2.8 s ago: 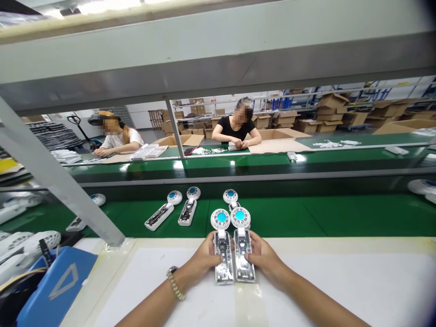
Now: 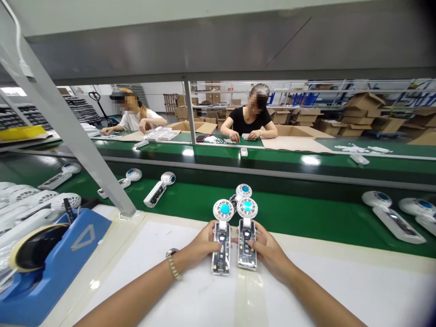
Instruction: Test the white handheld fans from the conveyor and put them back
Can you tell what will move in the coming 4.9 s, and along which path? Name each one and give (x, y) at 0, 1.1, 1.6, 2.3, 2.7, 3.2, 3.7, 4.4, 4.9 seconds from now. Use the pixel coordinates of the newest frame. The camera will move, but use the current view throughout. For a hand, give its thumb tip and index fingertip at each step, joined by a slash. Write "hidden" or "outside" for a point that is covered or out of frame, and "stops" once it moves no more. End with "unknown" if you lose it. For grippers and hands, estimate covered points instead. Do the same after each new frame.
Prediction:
white handheld fan: (221, 236) (232, 235) (234, 233) (236, 233) (235, 232) (236, 233) (237, 234) (185, 194) (152, 179)
white handheld fan: (247, 233) (258, 231) (259, 232) (261, 232) (260, 232) (262, 232) (263, 234) (358, 212) (369, 218)
white handheld fan: (392, 218) (392, 218) (392, 218) (392, 218) (392, 218) (392, 218) (392, 218) (392, 218) (254, 198)
white handheld fan: (424, 215) (424, 215) (424, 215) (424, 215) (424, 215) (424, 215) (424, 215) (424, 215) (301, 205)
left hand: (227, 246)/(226, 227) (230, 245)/(229, 225) (230, 244)/(228, 225) (230, 250)/(229, 225) (230, 249)/(229, 225) (230, 250)/(230, 226) (229, 250)/(230, 225) (199, 183)/(194, 189) (253, 198)/(244, 192)
right hand: (248, 240)/(246, 221) (249, 240)/(245, 220) (247, 241)/(246, 220) (248, 247)/(245, 221) (249, 249)/(246, 220) (250, 248)/(246, 220) (249, 249)/(246, 220) (327, 196)/(328, 202) (273, 205)/(277, 206)

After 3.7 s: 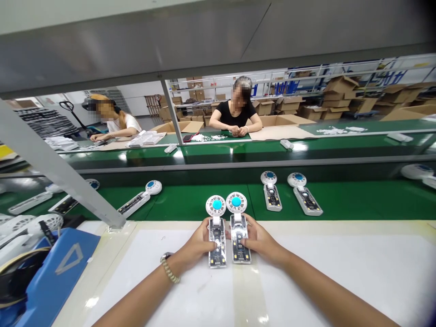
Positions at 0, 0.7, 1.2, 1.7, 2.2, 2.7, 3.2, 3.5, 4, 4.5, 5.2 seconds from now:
white handheld fan: (217, 232) (164, 200) (121, 190) stops
white handheld fan: (239, 228) (330, 192) (337, 197) stops
white handheld fan: (270, 191) (270, 191) (241, 192) (226, 210) (224, 217) (224, 215) (226, 216) stops
white handheld fan: (305, 193) (305, 193) (272, 193) (257, 216) (247, 213) stops
left hand: (222, 247)/(221, 221) (188, 185)/(184, 191) (243, 192)/(234, 187) (236, 206)/(230, 203) (228, 223)/(226, 209) (230, 224)/(228, 209) (232, 224)/(229, 208) (234, 226)/(230, 209) (233, 228)/(230, 209) stops
right hand: (241, 242)/(237, 215) (310, 180)/(312, 186) (262, 195)/(267, 196) (250, 207)/(249, 201) (250, 218)/(249, 204) (249, 219)/(249, 204) (250, 220)/(248, 204) (251, 223)/(249, 204) stops

